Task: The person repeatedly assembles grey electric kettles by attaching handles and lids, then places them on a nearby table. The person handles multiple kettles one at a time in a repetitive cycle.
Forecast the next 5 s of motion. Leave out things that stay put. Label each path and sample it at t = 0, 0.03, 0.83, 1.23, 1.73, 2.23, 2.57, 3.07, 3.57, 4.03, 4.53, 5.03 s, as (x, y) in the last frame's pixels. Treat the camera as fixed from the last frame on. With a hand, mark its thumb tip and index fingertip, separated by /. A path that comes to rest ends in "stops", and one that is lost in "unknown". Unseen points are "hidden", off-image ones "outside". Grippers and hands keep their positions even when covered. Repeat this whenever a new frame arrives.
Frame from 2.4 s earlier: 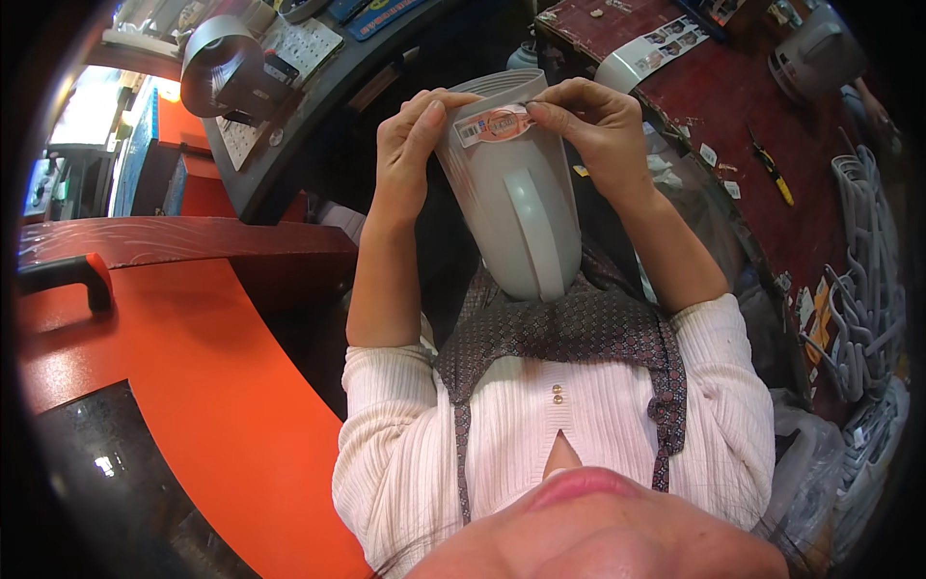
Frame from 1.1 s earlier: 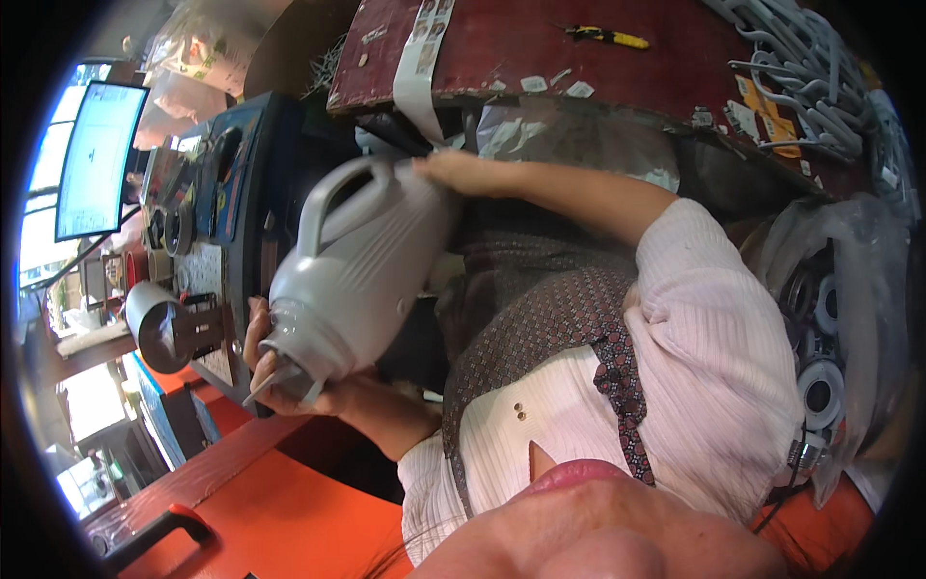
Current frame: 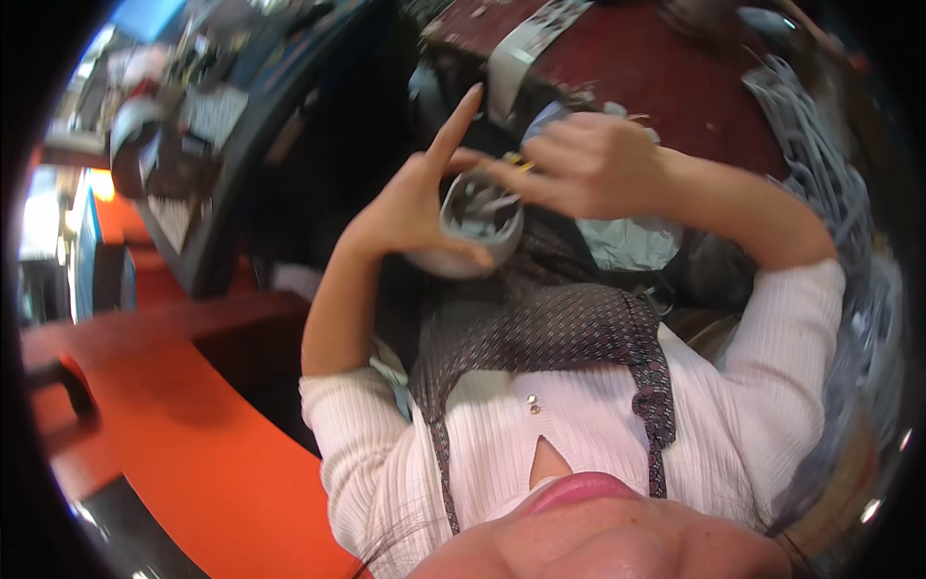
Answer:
grey kettle body: (470, 229) (478, 229) (519, 231) (471, 233) (431, 220) (403, 212) (464, 181) (464, 186) (473, 191) (391, 184) outside (162, 149)
grey kettle body: (142, 145) (142, 145) (142, 145) (142, 145) (142, 145) (142, 145) (142, 145) (142, 145) (142, 145) (154, 142) (168, 139) (133, 315)
yellow utility knife: (521, 165) (518, 167) (570, 263) (584, 294) (644, 200) (680, 133) (694, 102) stops
left hand: (492, 268)/(469, 89) (491, 269)/(473, 92) (541, 256)/(543, 154) (543, 275)/(541, 262) (231, 67)/(214, 79) (389, 211)/(364, 219) (489, 212)/(456, 166) (515, 216)/(419, 111) (509, 209)/(441, 118) (384, 184)/(361, 181) (129, 194)/(111, 204) (160, 299)/(152, 283)
right hand: (539, 185)/(499, 164) (537, 182)/(498, 161) (580, 214)/(590, 208) (560, 271)/(569, 298) (628, 140)/(631, 135) (575, 182)/(576, 178) (533, 171)/(522, 163) (507, 215)/(493, 206) (519, 216)/(512, 210) (534, 225)/(490, 168) (463, 36)/(450, 9) (170, 97)/(146, 86)

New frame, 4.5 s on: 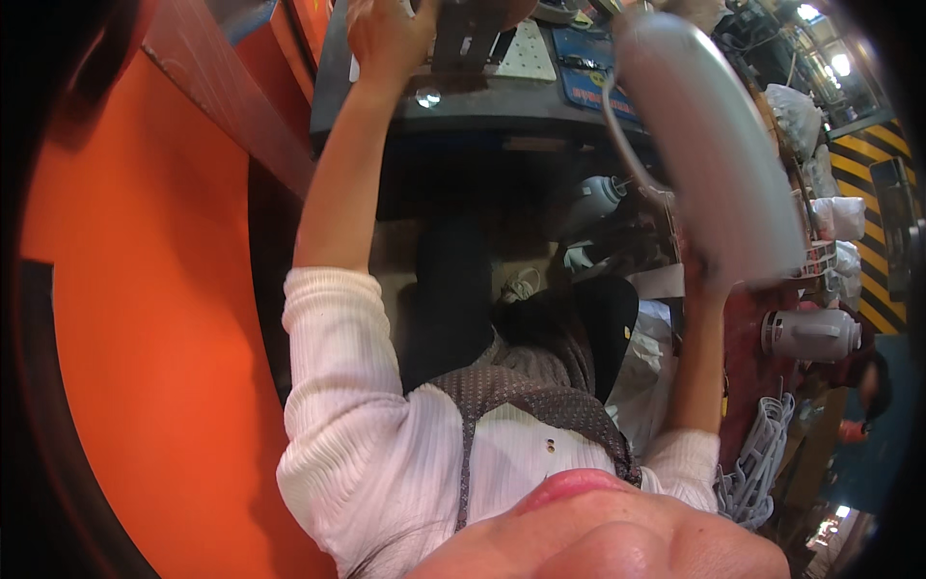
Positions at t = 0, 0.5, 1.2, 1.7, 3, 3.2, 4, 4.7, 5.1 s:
grey kettle body: (709, 145) (459, 7) outside outside stops
grey kettle body: (477, 12) (265, 70) (358, 150) (521, 277) (473, 268) (520, 265) (579, 279) (613, 281) (523, 252)
round grey base with chrome ring: hidden hidden hidden hidden (641, 363) (632, 344) (700, 353) (690, 356) (576, 325)
left hand: (421, 1)/outside (317, 104)/(327, 81) (399, 244)/(358, 203) (523, 170)/(528, 172) (363, 203)/(380, 183) (416, 188)/(438, 178) (440, 195)/(467, 188) (508, 191)/(554, 157) (490, 164)/(492, 136)
right hand: (685, 240)/(699, 216) outside (544, 236)/(556, 117) (627, 435)/(637, 420) (643, 381)/(667, 368) (596, 374)/(633, 348) (678, 358)/(717, 328) (695, 362)/(692, 342) (720, 489)/(734, 493)

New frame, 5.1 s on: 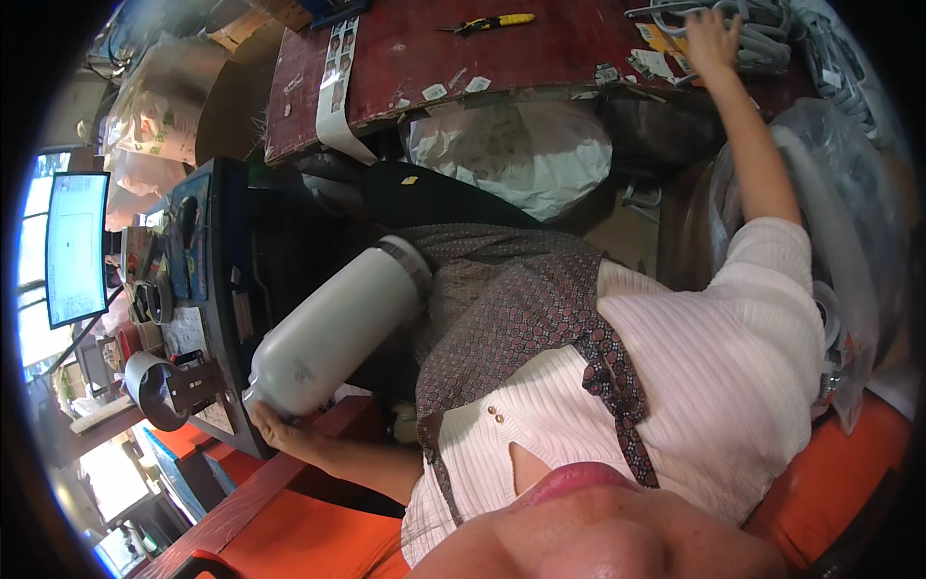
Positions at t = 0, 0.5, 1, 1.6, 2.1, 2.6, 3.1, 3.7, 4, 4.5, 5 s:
grey kettle body: (336, 327) (307, 361) (304, 334) (303, 324) (279, 388) (278, 376) (325, 99) outside outside stops
grey kettle body: hidden hidden hidden hidden hidden hidden hidden hidden (429, 437) (274, 297) (358, 291)
round grey base with chrome ring: (407, 262) hidden hidden hidden hidden hidden hidden hidden hidden outside outside
grey U-shaped carry handle: hidden (445, 159) (337, 225) (293, 269) (265, 254) (270, 267) hidden hidden hidden hidden hidden
left hand: (257, 401)/(249, 384) (322, 323)/(315, 336) (351, 324)/(336, 355) (354, 322)/(342, 333) (289, 280)/(287, 262) (269, 317)/(264, 302) (370, 378)/(349, 379) (504, 424)/(491, 426) (407, 435)/(402, 438) (324, 391)/(306, 388) (282, 263)/(289, 273)
right hand: (673, 29)/(682, 9) (485, 131)/(485, 135) (328, 225)/(345, 260) (335, 260)/(326, 256) (325, 278)/(317, 271) (345, 297)/(339, 286) outside outside (346, 133)/(343, 130) (254, 193)/(268, 203) (302, 171)/(291, 154)

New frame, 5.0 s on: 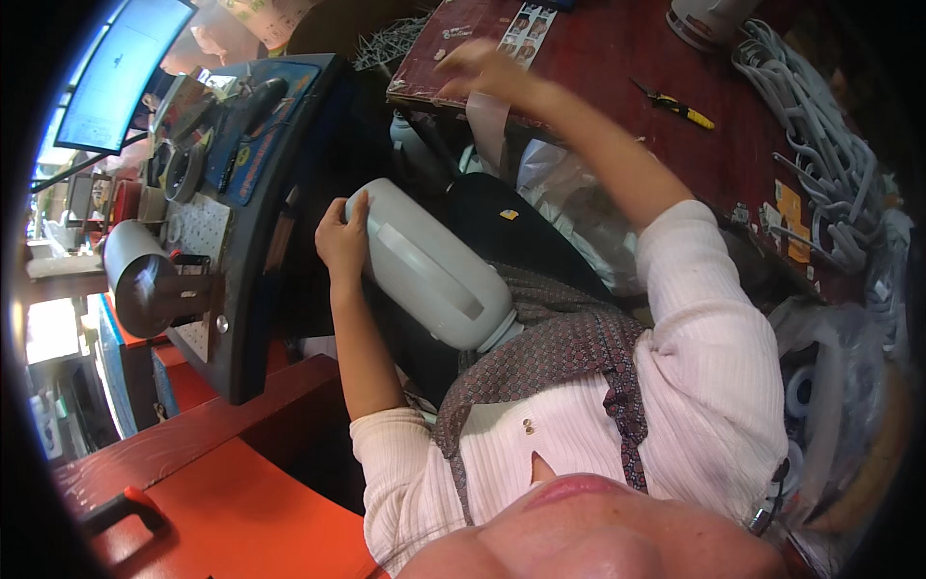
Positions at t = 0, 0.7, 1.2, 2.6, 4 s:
grey kettle body: (431, 268) (421, 277) (431, 310) (427, 299) (460, 322)
yellow utility knife: (680, 109) (680, 109) (680, 109) (651, 98) hidden
orange barcode sticker: hidden (501, 81) (373, 246) hidden hidden
left hand: (358, 191)/(356, 205) (327, 230)/(331, 215) (331, 256)/(348, 238) (361, 356)/(290, 277) (557, 320)/(572, 257)
right hand: (444, 103)/(440, 77) (500, 90)/(502, 81) (393, 223)/(390, 212) (637, 102)/(637, 82) (582, 282)/(604, 269)

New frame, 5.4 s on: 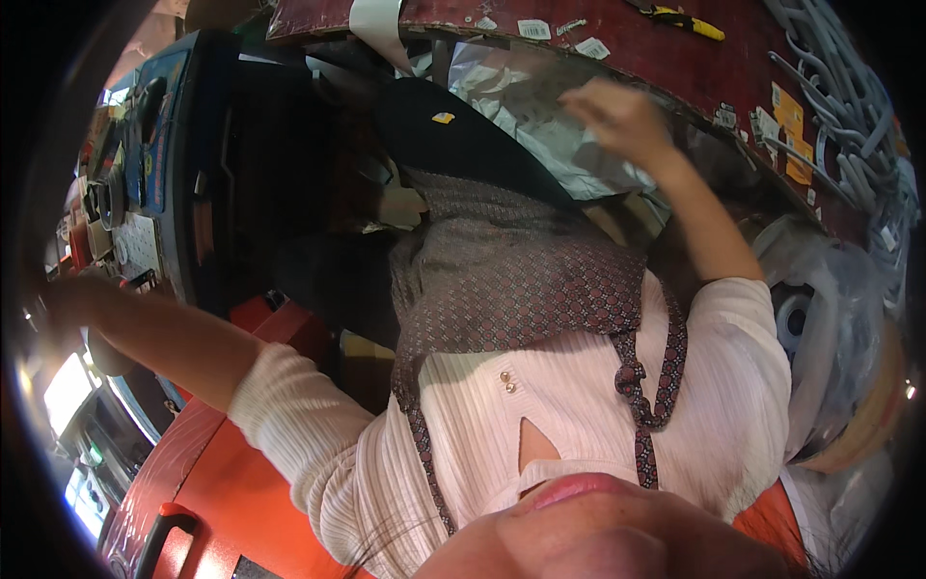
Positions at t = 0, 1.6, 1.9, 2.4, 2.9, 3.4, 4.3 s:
grey kettle body: (109, 347) (109, 347) (109, 347) (115, 356) (121, 361) (181, 464) (373, 255)
grey kettle body: hidden (414, 250) (417, 238) (301, 284) (59, 207) (129, 334) (109, 363)
left hand: (59, 260)/(56, 272) (480, 249)/(310, 232) (476, 230)/(323, 211) (248, 315)/(242, 309) (127, 383)/(125, 369) (210, 438)/(200, 433) (213, 298)/(219, 258)
right hand: (576, 95)/(576, 84) (483, 240)/(457, 237) (470, 251)/(461, 235) (468, 237)/(413, 229) (84, 199)/(71, 182) (101, 300)/(81, 306) (564, 255)/(544, 237)

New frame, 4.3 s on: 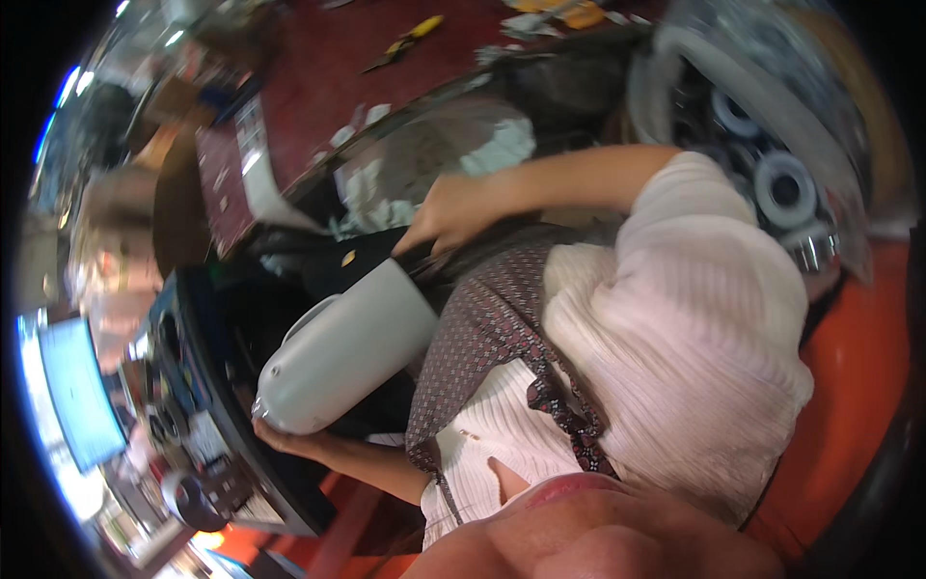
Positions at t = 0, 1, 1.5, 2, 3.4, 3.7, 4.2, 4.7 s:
grey kettle body: (344, 350) (341, 350) (306, 382) (271, 403) (301, 357) (308, 360) (286, 425) (289, 407)
round grey base with chrome ring: hidden hidden (432, 284) (280, 306) (367, 324) (375, 325) hidden hidden
left hand: (247, 425)/(246, 402) (262, 416)/(269, 390) (287, 472)/(281, 442) (315, 456)/(301, 430) (290, 411)/(288, 419) (284, 394)/(274, 405) (347, 384)/(336, 421) (364, 389)/(351, 428)
right hand: (434, 247)/(411, 248) (695, 98)/(697, 96) (453, 303)/(413, 266) (322, 327)/(255, 280) (493, 22)/(496, 9) outside (275, 285)/(308, 317) (289, 325)/(311, 345)

